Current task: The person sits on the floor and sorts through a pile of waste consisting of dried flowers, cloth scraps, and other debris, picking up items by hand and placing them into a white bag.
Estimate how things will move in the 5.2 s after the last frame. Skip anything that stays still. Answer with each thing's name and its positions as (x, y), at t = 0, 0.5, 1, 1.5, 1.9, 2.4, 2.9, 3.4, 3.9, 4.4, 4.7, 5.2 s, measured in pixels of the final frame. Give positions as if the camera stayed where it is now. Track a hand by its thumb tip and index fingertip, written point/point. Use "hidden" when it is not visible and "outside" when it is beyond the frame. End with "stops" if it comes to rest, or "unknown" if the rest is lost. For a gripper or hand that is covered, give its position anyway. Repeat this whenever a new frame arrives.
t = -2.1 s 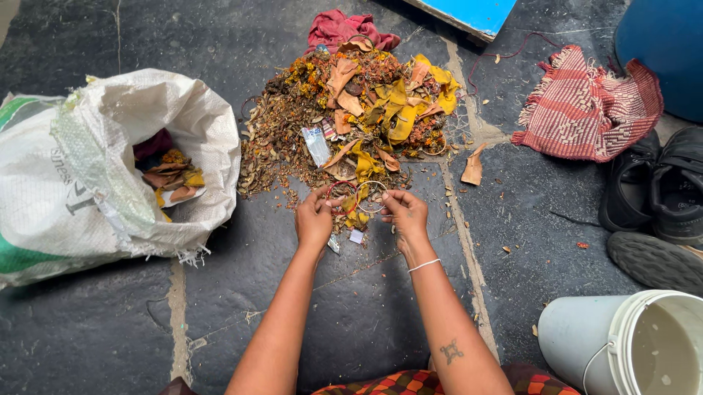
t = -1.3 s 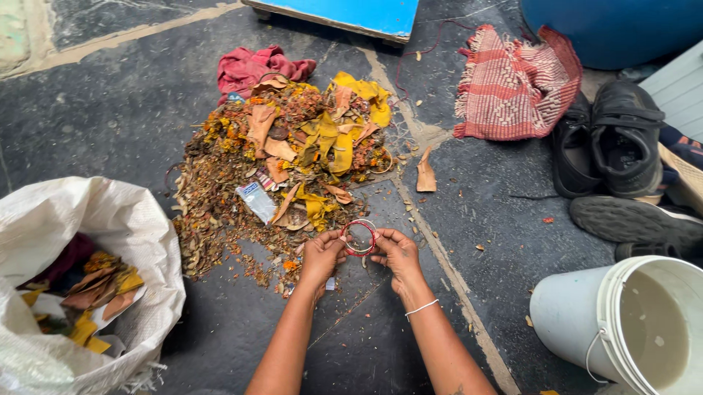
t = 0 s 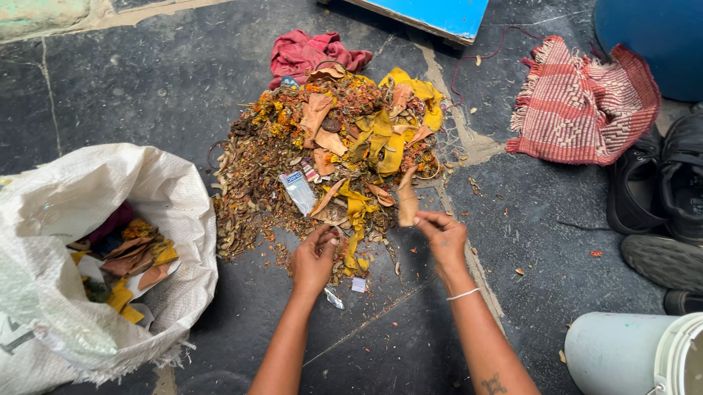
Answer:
red bangle: (330, 239) (326, 242) (321, 246) (321, 246) (321, 246) (326, 245) (238, 231) (146, 218) stops
broad tan dried leaf: (406, 200) (334, 237) (158, 244) stops
dark green bangle: hidden hidden hidden hidden hidden hidden hidden hidden hidden (331, 227) (338, 239) (147, 232)
left hand: (335, 238)/(328, 224) (332, 242)/(333, 228) (188, 235)/(190, 226) (318, 261)/(321, 256) (325, 261)/(324, 256) (309, 238)/(312, 236) (168, 245)/(167, 235) (361, 253)/(367, 238) (340, 238)/(339, 236) (310, 232)/(315, 236) (314, 236)/(318, 237) (218, 229)/(225, 219)
right hand: (415, 222)/(418, 215) (345, 255)/(343, 246) (364, 251)/(362, 244) (364, 260)/(363, 255) (382, 274)/(386, 241) (390, 260)/(390, 255) (393, 259)/(391, 252) (394, 255)/(391, 255) (393, 255)/(390, 255) (381, 273)/(388, 250) (344, 258)/(344, 235) (359, 241)/(360, 227)

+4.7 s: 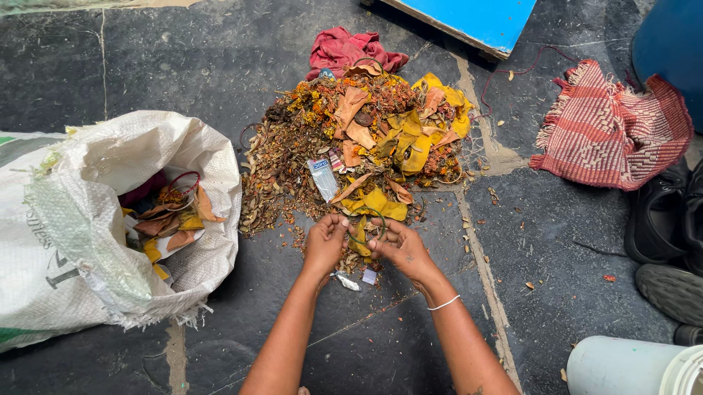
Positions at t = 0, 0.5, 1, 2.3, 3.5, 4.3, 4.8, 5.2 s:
dark green bangle: (366, 227) (188, 196) stops
yellow cloth scrap: (379, 204) (379, 204) (364, 200) (347, 255) (388, 232) (384, 217) (387, 220) (389, 222)
small curled tan leaf: (401, 192) (401, 192) (401, 192) (401, 192) (401, 192) (401, 192) (414, 188) (416, 199)
left hand: (344, 220)/(348, 221) (257, 201)/(263, 193) (342, 218)/(348, 211) (339, 214)/(349, 228) (397, 232)/(395, 225) (388, 216)/(389, 209) (404, 214)/(412, 200) (404, 198)/(407, 195)
right hand: (372, 243)/(373, 222) (387, 231)/(388, 218) (387, 215)/(379, 205) (352, 256)/(345, 244) (448, 231)/(455, 231) (419, 236)/(422, 223) (402, 242)/(407, 232) (426, 229)/(426, 231)

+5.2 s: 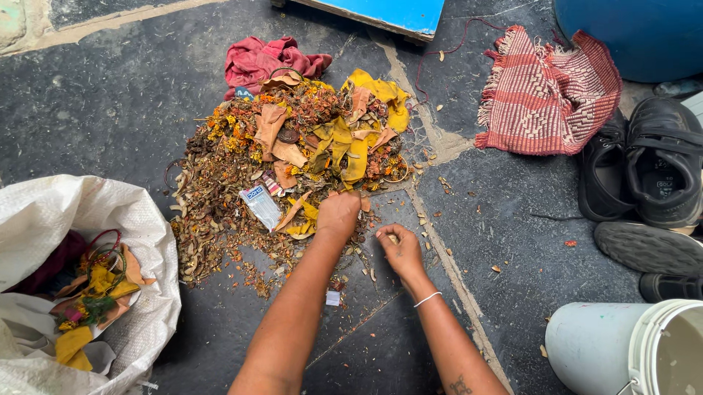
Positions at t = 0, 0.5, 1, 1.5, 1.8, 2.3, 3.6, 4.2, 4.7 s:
yellow cloth scrap: (330, 242) (334, 244) (266, 271) (63, 288) stops
small curled tan leaf: (364, 203) (364, 234) (251, 241) hidden hidden hidden hidden hidden hidden
left hand: (350, 205)/(353, 202) (353, 232)/(353, 229) (219, 235)/(239, 232) (118, 267)/(124, 260) (314, 232)/(312, 211) (320, 226)/(321, 215) (272, 202)/(268, 199) (237, 164)/(249, 178) (310, 219)/(307, 213)
right hand: (378, 233)/(379, 234) (374, 219)/(364, 221) (303, 264)/(320, 216) (367, 248)/(380, 212) (369, 244)/(372, 215) (376, 239)/(373, 222) stops

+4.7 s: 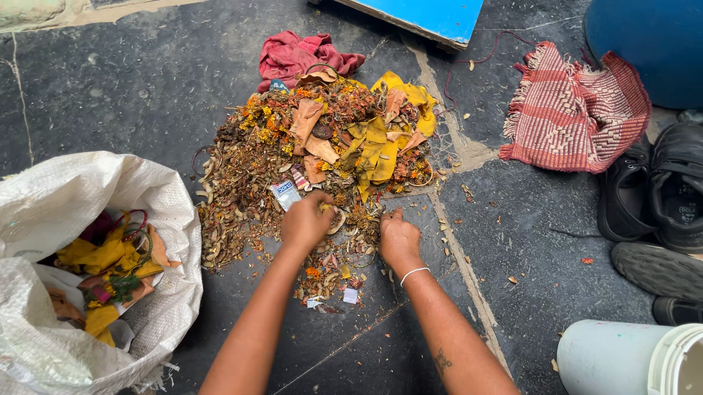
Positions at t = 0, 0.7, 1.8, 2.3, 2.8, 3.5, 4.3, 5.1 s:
brown coconut shell piece: (335, 219) (349, 203) (335, 219) (239, 231) (102, 247) stops
tangled clump of yellow scraps and fibers: hidden hidden hidden (357, 231) (357, 224) (357, 213) (351, 227) (360, 221)
left hand: (330, 210)/(327, 204) (340, 205)/(346, 204) (322, 199)/(338, 209) (182, 197)/(114, 205) (377, 242)/(382, 211) (353, 226)/(354, 196) (357, 197)/(360, 186) (354, 191)/(360, 176)
right hand: (391, 238)/(390, 220) (379, 237)/(386, 210) (383, 201)/(363, 192) (398, 240)/(416, 212) (401, 248)/(413, 225) (399, 247)/(412, 220) (363, 232)/(362, 211) (369, 206)/(369, 203)

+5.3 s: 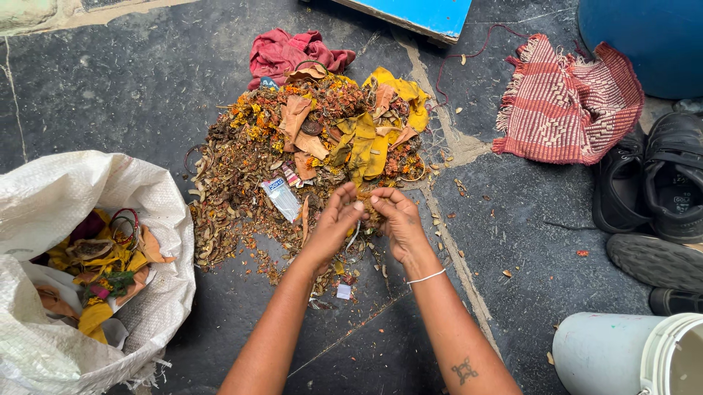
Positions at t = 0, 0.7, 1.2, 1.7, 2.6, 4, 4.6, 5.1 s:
tangled clump of yellow scraps and fibers: (364, 208) (349, 241) (366, 230) (355, 224) (337, 214) (95, 237) stops
left hand: (363, 206)/(353, 183) (342, 194)/(347, 172) (365, 216)/(370, 205) (309, 182)/(311, 173) (320, 203)/(336, 206) (318, 240)/(316, 227) stops
right hand: (374, 198)/(374, 194) (349, 242)/(339, 241) (355, 235)/(351, 216) (368, 219)/(369, 221) (323, 230)/(335, 221) (369, 212)/(368, 207) (362, 247)/(370, 246) (373, 224)/(375, 223)

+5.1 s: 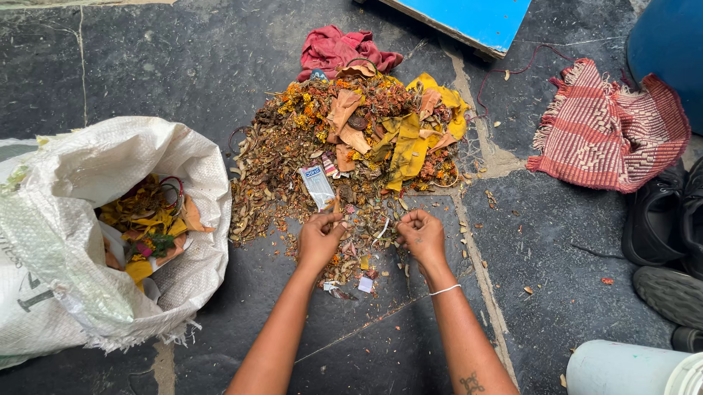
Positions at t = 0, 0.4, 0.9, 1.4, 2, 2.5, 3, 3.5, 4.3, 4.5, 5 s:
long narrow tan leaf: (336, 207) (335, 229) (294, 239) (248, 245) (248, 245) (248, 245) (256, 235) (210, 223) (133, 202) stops
silver sachet with blue label: (317, 185) (317, 185) (317, 185) (317, 185) (303, 180) (151, 204) stops
left hand: (345, 229)/(340, 217) (350, 237)/(343, 216) (268, 207)/(267, 208) (306, 217)/(287, 196) (316, 196)/(299, 181) (223, 209)/(201, 202) (272, 246)/(270, 232) (180, 202)/(116, 201) (325, 307)/(278, 242) (325, 308)/(278, 242) (325, 264)/(318, 241)
right hand: (398, 225)/(401, 224) (389, 221)/(391, 219) (393, 221)/(396, 216) (412, 254)/(427, 226) (415, 250)/(421, 234) (413, 247)/(419, 233) (415, 241)/(417, 231) (412, 244)/(417, 231) (351, 273)/(340, 249) (338, 279)/(322, 260) (366, 272)/(368, 258)

